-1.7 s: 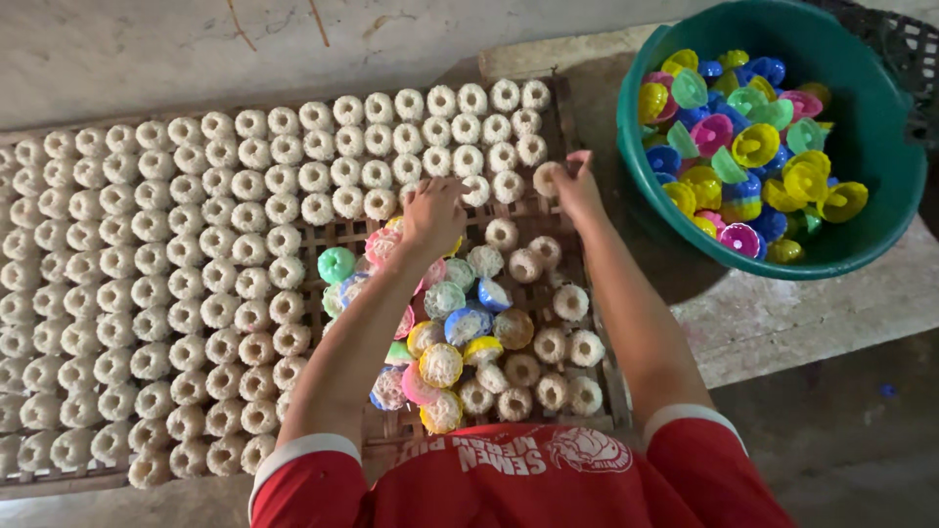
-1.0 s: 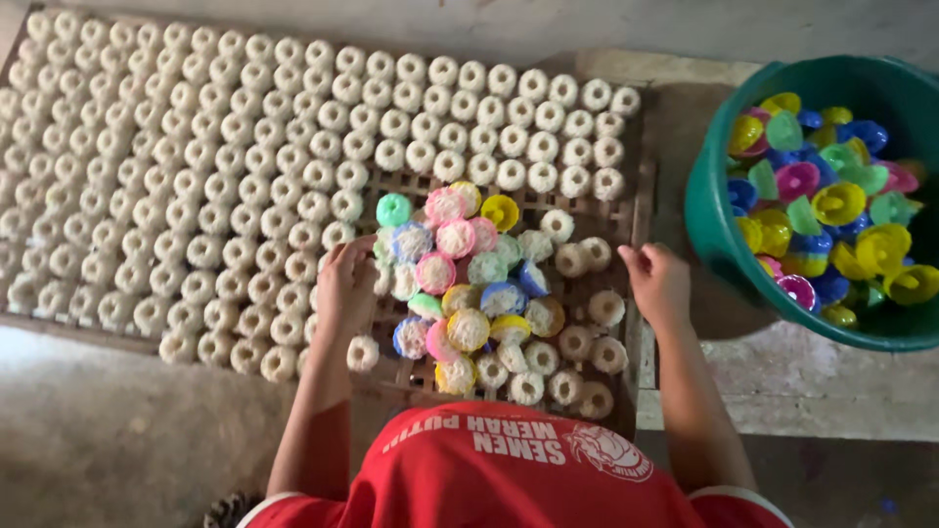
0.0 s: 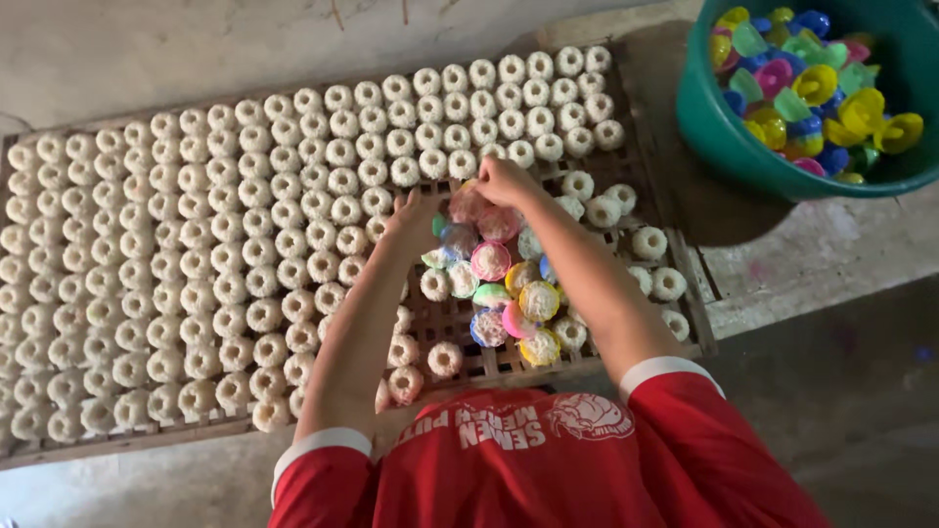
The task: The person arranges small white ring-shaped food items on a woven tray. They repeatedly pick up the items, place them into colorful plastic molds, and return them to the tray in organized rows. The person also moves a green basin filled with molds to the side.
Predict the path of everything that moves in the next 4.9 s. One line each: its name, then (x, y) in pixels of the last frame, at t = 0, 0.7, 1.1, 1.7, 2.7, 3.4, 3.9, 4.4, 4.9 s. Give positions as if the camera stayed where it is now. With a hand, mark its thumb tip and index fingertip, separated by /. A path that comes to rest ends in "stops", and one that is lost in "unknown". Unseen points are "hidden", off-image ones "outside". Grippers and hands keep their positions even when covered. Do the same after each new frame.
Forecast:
green plastic mold: (439, 224) (469, 173) (842, 71) hidden hidden hidden hidden hidden hidden
yellow plastic mold: (469, 189) (507, 167) (833, 46) hidden hidden hidden hidden hidden hidden
yellow plastic mold: (518, 198) (518, 198) (518, 198) (551, 176) hidden hidden hidden hidden hidden
pink plastic mold: (467, 207) (467, 207) (465, 207) (462, 208) (556, 171) (792, 107) (823, 125) (861, 147) (861, 147)
blue plastic mold: (549, 267) (549, 267) (549, 267) (549, 267) (549, 267) (650, 234) outside hidden hidden
blue plastic mold: (580, 248) (580, 248) (580, 248) (580, 248) (580, 248) (585, 256) (590, 262) (587, 264) (710, 243)
yellow plastic mold: (600, 279) (600, 279) (600, 279) (600, 279) (600, 279) (600, 279) (600, 279) (623, 260) (680, 213)
left hand: (443, 235)/(444, 196) (486, 206)/(465, 158) (513, 177)/(497, 137) (467, 208)/(458, 194) (545, 192)/(549, 150) (774, 145)/(793, 61) (617, 248)/(616, 217) (609, 287)/(605, 245) (739, 277)/(753, 206)
right hand: (478, 184)/(487, 178) (516, 173)/(517, 141) (841, 71)/(811, 55) (553, 171)/(557, 162) (648, 194)/(633, 189) (641, 235)/(646, 200) (789, 161)/(820, 134) (636, 276)/(648, 248) (748, 219)/(724, 204)

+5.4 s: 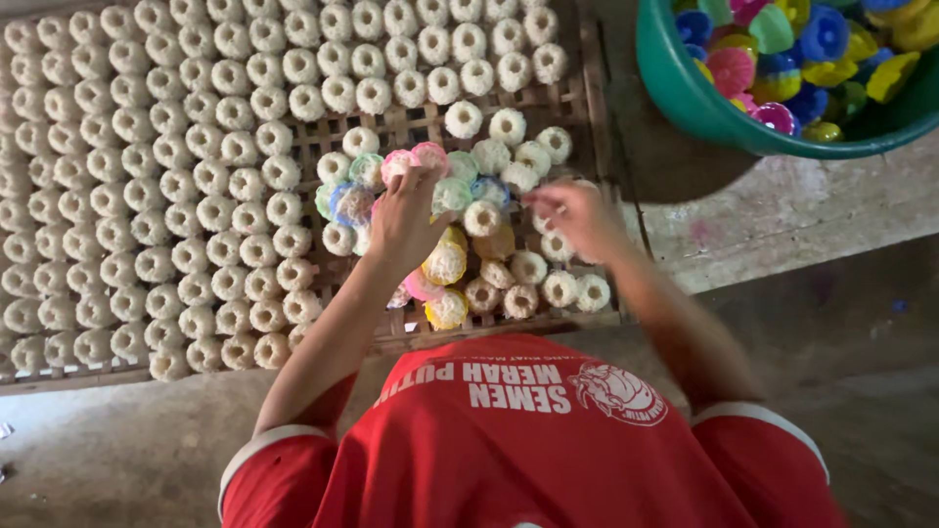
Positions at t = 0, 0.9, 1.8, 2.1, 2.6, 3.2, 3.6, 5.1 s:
yellow plastic mold: (493, 239) (565, 201) hidden hidden hidden hidden hidden hidden
green plastic mold: (450, 195) (474, 211) hidden hidden hidden hidden hidden hidden
pink plastic mold: (399, 167) (399, 167) (399, 184) (400, 191) (449, 172) (711, 73) outside outside
blue plastic mold: (491, 192) (491, 192) (491, 192) (483, 202) (514, 189) (691, 50) hidden hidden
pink plastic mold: (428, 158) (428, 158) (428, 158) (428, 158) (428, 158) (428, 158) (428, 158) (544, 123)
green plastic mold: (461, 167) (461, 167) (461, 167) (461, 167) (466, 160) (471, 153) (475, 148) (567, 133)
left hand: (451, 211)/(444, 178) (482, 231)/(474, 202) (438, 189)/(416, 139) (417, 203)/(393, 170) (460, 196)/(444, 167) (510, 156)/(496, 91) (429, 164)/(414, 106) (560, 156)/(538, 105)
right hand: (552, 189)/(549, 184) (557, 225)/(583, 178) (551, 141)/(553, 134) (496, 205)/(497, 183) (515, 209)/(518, 166) (764, 45)/(738, 16) (484, 123)/(471, 109) (601, 129)/(571, 112)

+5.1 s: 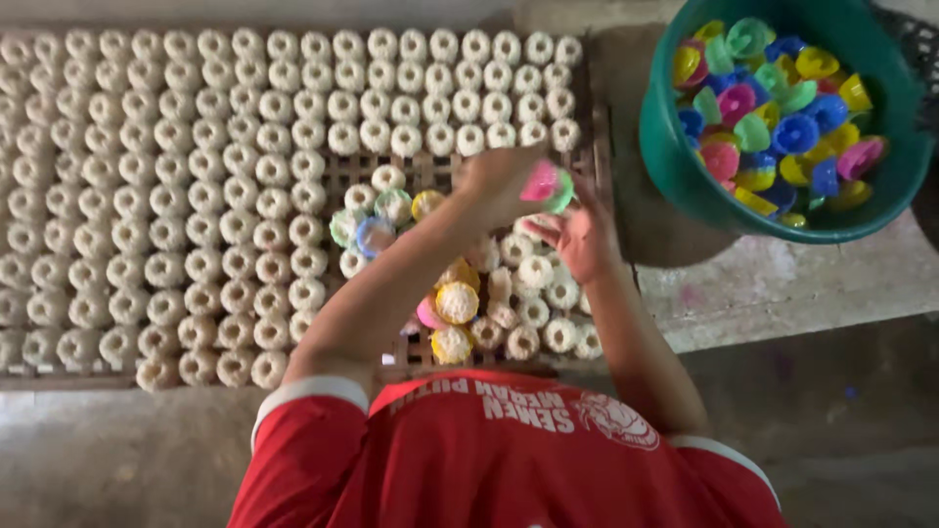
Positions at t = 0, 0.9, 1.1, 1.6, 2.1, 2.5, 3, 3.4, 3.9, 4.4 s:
green plastic mold: (392, 207) hidden hidden (382, 185) (489, 176) hidden hidden hidden hidden hidden
yellow plastic mold: (428, 205) (433, 196) (438, 205) (433, 162) (501, 147) hidden hidden hidden hidden hidden
blue plastic mold: (374, 236) (374, 236) (374, 236) (374, 236) (374, 236) (374, 236) (363, 281) (347, 286) (381, 257) hidden
pink plastic mold: (397, 231) (397, 231) (397, 231) (397, 231) (397, 231) (397, 231) (410, 234) (386, 194) (394, 236) hidden
left hand: (548, 211)/(533, 167) (398, 198)/(399, 179) (394, 207)/(392, 196) (403, 209)/(385, 172) (509, 200)/(496, 127) (377, 228)/(368, 193) (388, 298)/(367, 256) (373, 303)/(350, 264) (422, 278)/(381, 223) (358, 240)/(359, 202)
right hand: (586, 192)/(560, 175) (442, 188)/(442, 178) (448, 210)/(445, 193) (449, 194)/(449, 162) (524, 158)/(503, 154) (804, 90)/(750, 70) (430, 219)/(433, 215) (409, 218)/(406, 180) (435, 241)/(414, 226) (816, 40)/(779, 21)

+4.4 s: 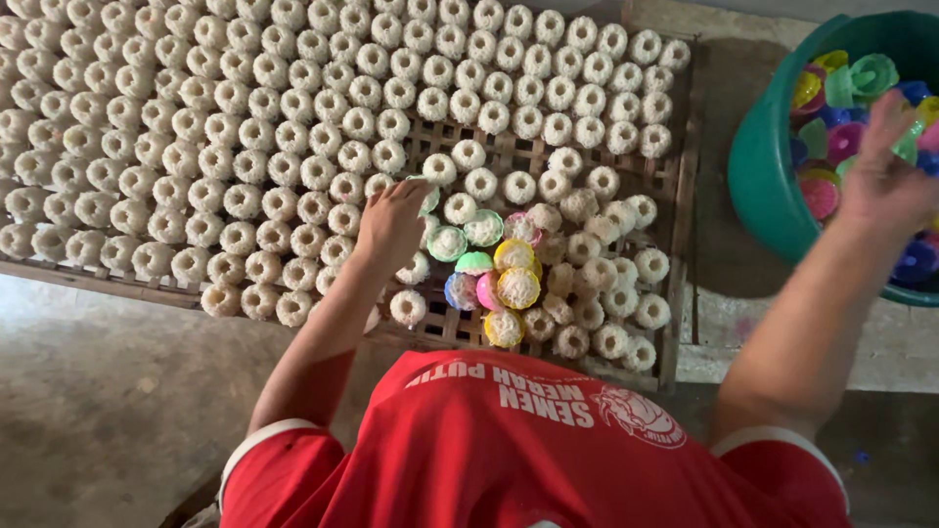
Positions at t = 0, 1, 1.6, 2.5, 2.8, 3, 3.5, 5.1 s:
green plastic mold: (423, 195) (427, 191) (859, 144) hidden hidden hidden hidden hidden
green plastic mold: (483, 227) (487, 203) (867, 140) hidden hidden hidden hidden hidden
green plastic mold: (446, 242) (446, 242) (452, 238) (460, 233) (441, 236) (445, 237) (578, 219) hidden
pink plastic mold: (522, 229) (522, 229) (522, 229) (502, 237) (506, 240) (515, 214) (585, 194) hidden
green plastic mold: (474, 263) (474, 263) (474, 263) (474, 263) hidden hidden hidden (475, 240)
left hand: (422, 221)/(432, 184) (427, 197)/(429, 171) (448, 248)/(464, 209) (444, 248)/(456, 214) (438, 245)/(438, 216) (441, 243)/(450, 211) (535, 232)/(544, 153) (477, 266)/(464, 214)
right hand: outside/(915, 101) (478, 222)/(485, 178) (918, 166)/(865, 127) (517, 246)/(512, 229) (517, 255)/(514, 235) (514, 238)/(520, 210) (606, 205)/(580, 189) (498, 226)/(481, 206)

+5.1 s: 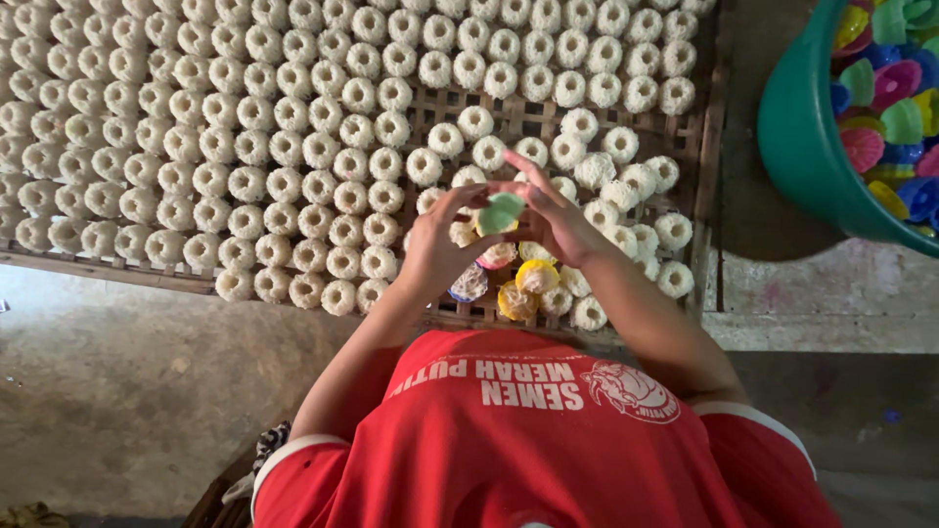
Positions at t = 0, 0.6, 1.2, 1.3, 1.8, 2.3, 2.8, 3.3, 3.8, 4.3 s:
yellow plastic mold: hidden (507, 216) (519, 204) (530, 192) hidden hidden hidden hidden hidden hidden
yellow plastic mold: hidden (538, 243) (538, 243) (538, 243) (538, 243) (536, 215) (559, 197) (550, 244) (573, 210) hidden
blue plastic mold: (468, 282) (468, 282) (468, 282) (468, 282) (488, 297) (484, 291) (483, 286) (488, 277) (599, 226) hidden
left hand: (502, 241)/(485, 186) (517, 246)/(504, 191) (492, 283)/(461, 205) (480, 301)/(456, 230) (471, 294)/(465, 271) (483, 321)/(478, 276) (490, 318)/(469, 265) (466, 308)/(459, 258) (558, 272)/(541, 203) (466, 244)/(479, 212)
right hand: (522, 197)/(503, 176) (612, 198)/(602, 191) (518, 230)/(530, 205) (534, 212)/(549, 195) (605, 199)/(595, 195) (547, 229)/(552, 223) (551, 225)/(567, 183) (562, 251)/(559, 221) (601, 212)/(564, 209) (560, 211)/(561, 181)

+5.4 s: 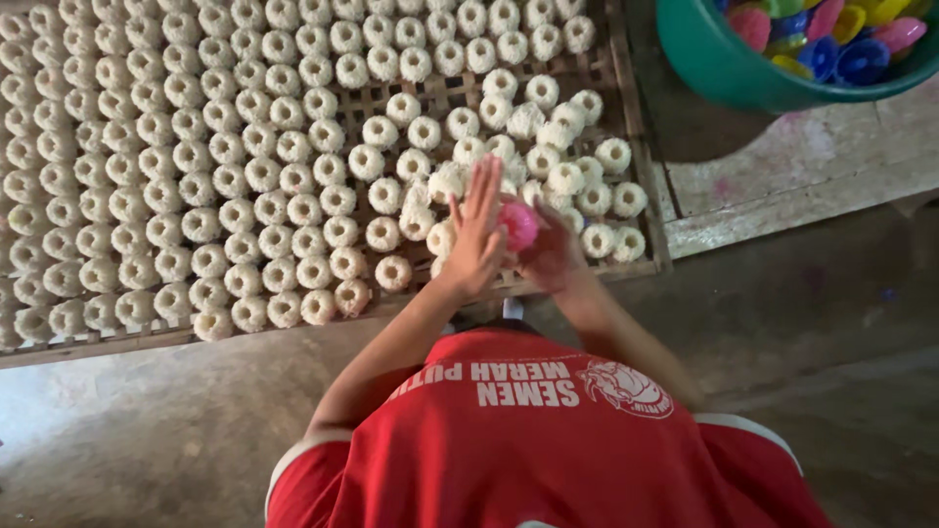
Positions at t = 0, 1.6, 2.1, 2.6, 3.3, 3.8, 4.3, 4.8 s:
white ring-shaped food piece: hidden hidden hidden (402, 84) (374, 73) (385, 79) stops
white ring-shaped food piece: hidden hidden hidden (366, 110) (341, 77) stops
white ring-shaped food piece: hidden hidden hidden hidden hidden (426, 121) (422, 118) (402, 130)
left hand: (495, 224)/(496, 166) (389, 290)/(364, 267) (367, 176)/(361, 155) (383, 107)/(370, 100) (361, 91)/(344, 94) (361, 141)/(355, 126) (364, 134)/(350, 103) (350, 137)/(343, 124)

